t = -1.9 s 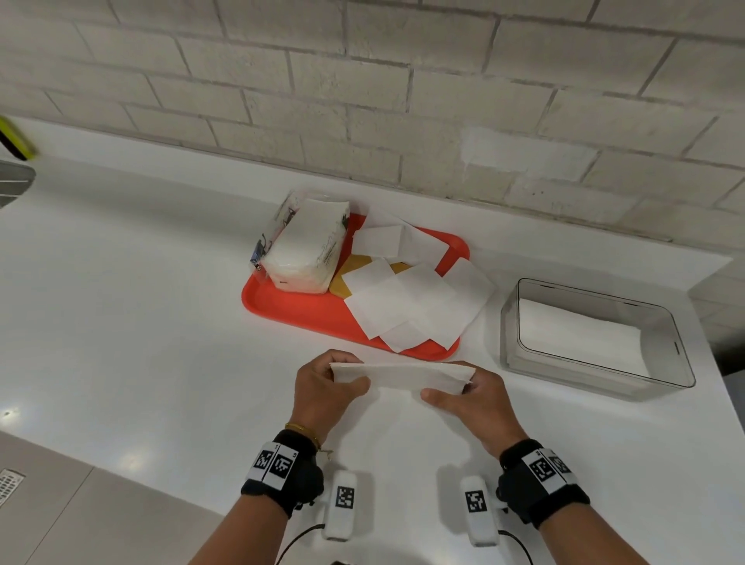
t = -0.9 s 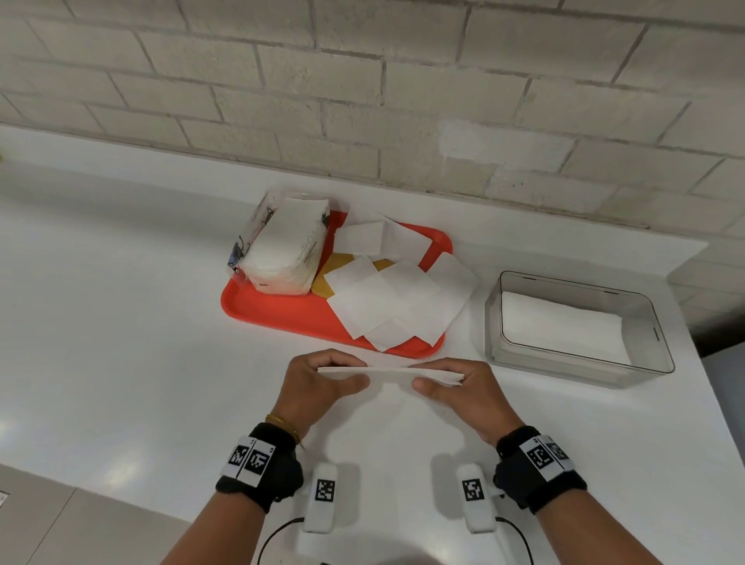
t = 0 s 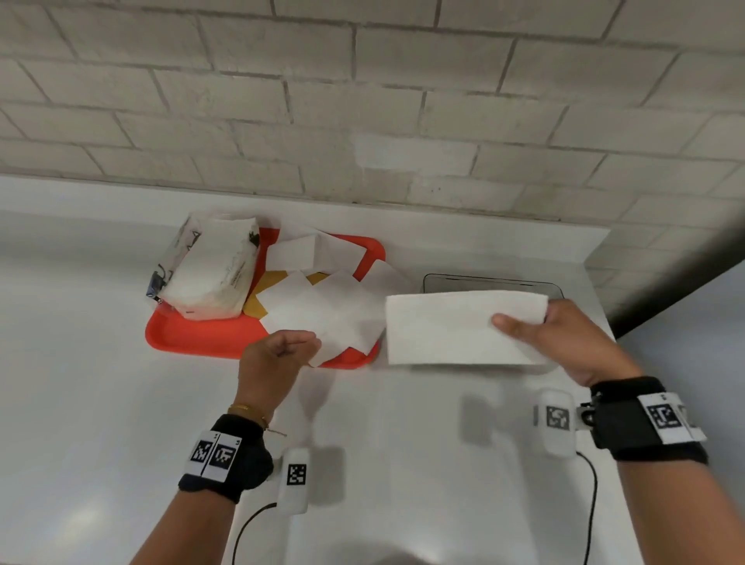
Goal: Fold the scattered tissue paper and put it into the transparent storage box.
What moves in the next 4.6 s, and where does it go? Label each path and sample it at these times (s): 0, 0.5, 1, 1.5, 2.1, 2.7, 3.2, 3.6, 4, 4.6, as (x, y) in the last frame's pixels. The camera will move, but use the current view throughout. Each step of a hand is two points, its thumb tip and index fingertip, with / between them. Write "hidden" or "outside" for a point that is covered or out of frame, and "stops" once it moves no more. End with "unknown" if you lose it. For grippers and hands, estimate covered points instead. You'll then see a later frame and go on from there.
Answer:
folded white tissue stack: (463, 328) (481, 317) (481, 321) stops
white tissue sheet: (317, 310) (317, 310) (317, 310) (325, 312) (292, 348) (278, 409) (268, 384) (277, 331) (316, 419) hidden
white tissue sheet: (375, 301) (375, 301) (375, 301) (375, 301) (375, 301) (380, 295) (369, 294) (315, 401) (282, 394) (277, 401)
left hand: (315, 344)/(313, 338) (314, 326)/(300, 320) (319, 332)/(299, 316) (331, 312)/(296, 296) (298, 349)/(301, 327) (253, 376)/(269, 399) (242, 361)/(259, 352) (245, 332)/(267, 327) (253, 374)/(278, 362) (244, 380)/(266, 377)
right hand: (496, 319)/(492, 313) (506, 313)/(530, 304) (506, 322)/(528, 306) (481, 313)/(505, 345) (360, 350)/(357, 328) (359, 347)/(364, 323) (365, 331)/(373, 322) (291, 384)/(296, 385) (283, 343)/(295, 341) (286, 360)/(295, 355)

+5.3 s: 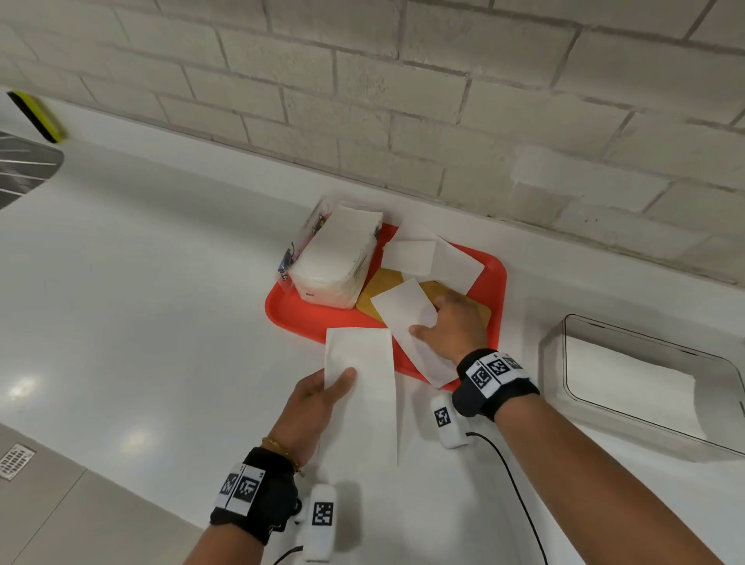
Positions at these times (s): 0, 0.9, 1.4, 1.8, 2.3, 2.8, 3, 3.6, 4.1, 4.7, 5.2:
white tissue sheets: (414, 330) (399, 379) (407, 413) (437, 403) (435, 402) (434, 406) (433, 401) (435, 396) (651, 370) (594, 372) (567, 380)
transparent storage box: (647, 388) (647, 388) (647, 388) (647, 388) (647, 388) (647, 388) (647, 388) (647, 388) (647, 388) (647, 388) (622, 395)
left hand: (352, 372)/(363, 378) (370, 346)/(393, 350) (397, 429)/(404, 399) (397, 415)/(387, 377) (403, 410)/(404, 394) (414, 417)/(406, 400) (401, 412)/(410, 400) (407, 399)/(404, 393) (479, 398)/(477, 386) (578, 378)/(542, 349) (540, 395)/(549, 412)
right hand: (405, 328)/(435, 311) (394, 359)/(398, 357) (428, 404)/(427, 361) (471, 411)/(475, 401) (460, 422)/(466, 407) (458, 428)/(464, 410) (457, 422)/(463, 405) (471, 412)/(477, 402) (711, 385)/(718, 383) (662, 385)/(673, 389) (666, 415)/(683, 390)

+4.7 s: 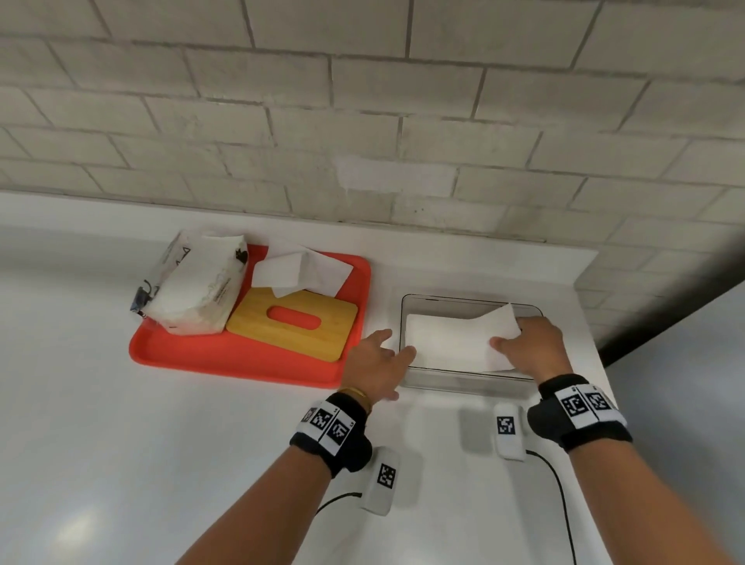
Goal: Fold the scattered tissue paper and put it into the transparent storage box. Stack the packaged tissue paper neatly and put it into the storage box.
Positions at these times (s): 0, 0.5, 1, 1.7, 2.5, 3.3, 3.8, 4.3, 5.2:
white tissue sheets: (462, 341) (438, 353) (407, 403) (396, 427) (408, 420) stops
creased white tissue sheets: (302, 271) (302, 271) (302, 271) (302, 271) (297, 267) (287, 280) (291, 281) (262, 290) (249, 381)
transparent storage box: (475, 345) (457, 356) (419, 410) (397, 418) stops
left hand: (411, 350)/(390, 331) (379, 372)/(382, 385) (331, 436)/(350, 423) (255, 305)/(260, 287) (270, 279)/(273, 281) (261, 321)/(245, 292) (253, 291)/(243, 284) (208, 285)/(194, 261) (210, 397)/(206, 325)
right hand: (491, 339)/(502, 341) (493, 364)/(505, 339) (429, 488)/(416, 468) (317, 383)/(321, 378) (318, 282)/(335, 275) (321, 292)/(345, 271) (307, 283)/(330, 267) (276, 252)/(289, 242) (233, 321)/(231, 310)

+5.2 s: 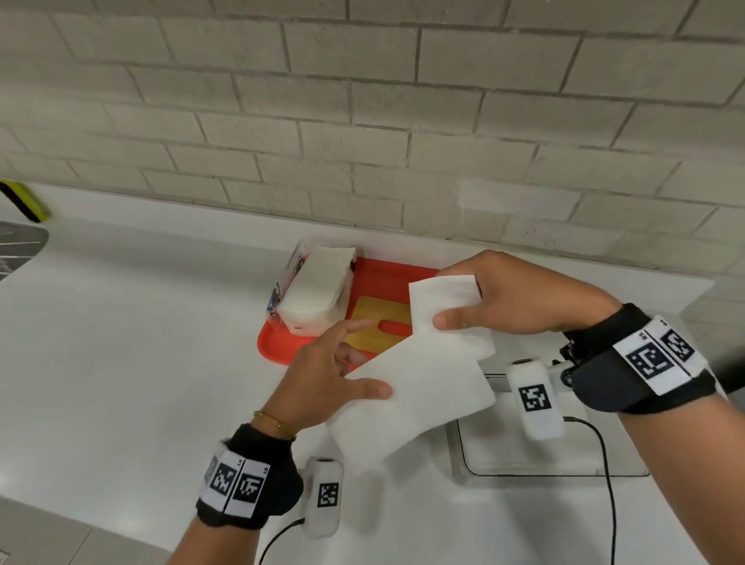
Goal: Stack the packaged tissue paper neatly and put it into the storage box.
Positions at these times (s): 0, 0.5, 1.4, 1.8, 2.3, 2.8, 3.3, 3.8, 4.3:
creased white tissue sheets: (419, 379) (409, 398) (407, 405) (458, 371) (555, 419) stops
left hand: (391, 390)/(375, 324) (387, 389)/(385, 391) (405, 380)/(390, 351) (417, 382)/(411, 367) (513, 409)/(513, 390) (516, 390)/(526, 372) (495, 384)/(514, 371) (535, 417)/(518, 390) (528, 402)/(519, 399)
right hand: (435, 320)/(429, 310) (411, 331)/(400, 343) (416, 377)/(413, 368) (505, 348)/(495, 339) (590, 420)/(587, 399) (600, 405)/(588, 385) (608, 404)/(611, 403) (608, 408)/(611, 411) (599, 411)/(602, 406)

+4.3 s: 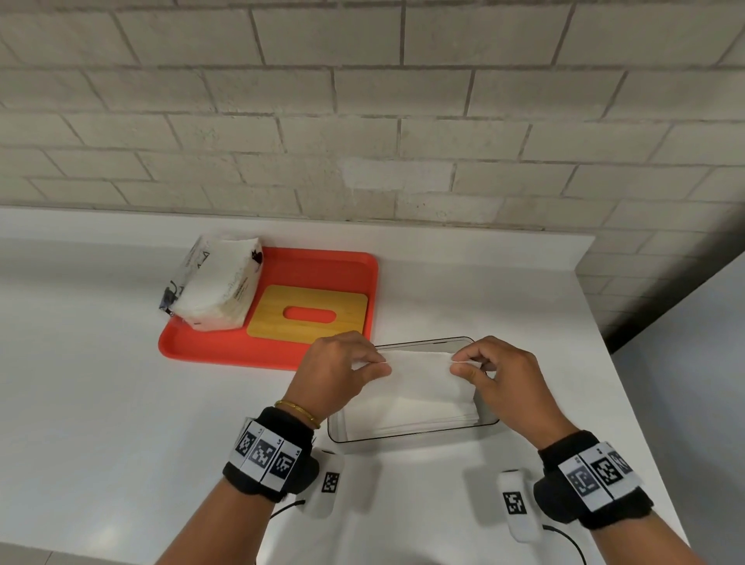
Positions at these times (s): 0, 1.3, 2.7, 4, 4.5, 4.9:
creased white tissue sheets: (416, 382) (411, 384) (410, 384) (407, 397) (387, 402) (301, 408)
transparent storage box: (413, 393) (413, 393) (413, 393) (415, 399) (398, 403) (312, 405)
opened plastic tissue package: (214, 283) (214, 283) (214, 283) (204, 288) (198, 305) (201, 307)
thick white tissue stack: hidden hidden hidden (157, 285) (157, 285) (164, 299)
left hand: (388, 370)/(383, 367) (384, 384)/(378, 361) (410, 412)/(387, 379) (197, 336)/(201, 337) (187, 315)/(175, 316) (198, 323)/(179, 320)
right hand: (455, 370)/(456, 365) (453, 373)/(447, 361) (428, 441)/(424, 398) (313, 402)/(302, 377) (306, 405)/(296, 381) (206, 419)/(210, 384)

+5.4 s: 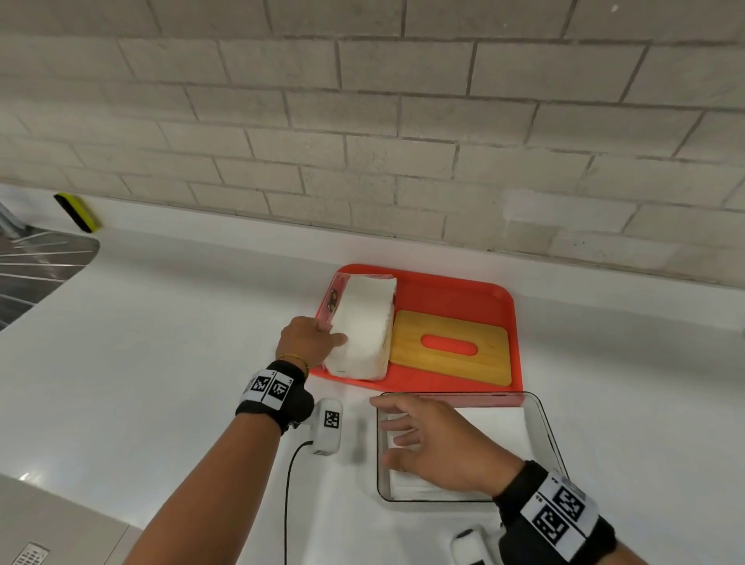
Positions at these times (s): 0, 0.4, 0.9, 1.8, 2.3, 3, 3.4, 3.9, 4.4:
creased white tissue sheets: (471, 445) (454, 450) (454, 450) hidden hidden hidden hidden hidden hidden
opened plastic tissue package: (359, 325) (358, 324) (374, 329) (374, 329) (374, 329) (374, 329) (374, 329) (374, 329) (366, 326)
thick white tissue stack: (363, 319) (360, 319) (385, 320) (480, 440) (475, 442) (472, 444) (463, 444) (452, 448) (457, 447)
left hand: (346, 337)/(333, 334) (354, 339)/(336, 331) (360, 304)/(367, 294) (431, 434)/(438, 417) (424, 444)/(416, 389) (423, 435)/(418, 405) (433, 450)/(439, 425) (429, 419)/(427, 410) (357, 339)/(335, 325)
right hand: (378, 454)/(370, 396) (399, 407)/(400, 361) (414, 366)/(459, 292) (510, 444)/(499, 419) (501, 420)/(495, 400) (513, 457)/(507, 422) (506, 462)/(475, 435) (496, 471)/(469, 441) (507, 426)/(492, 398)

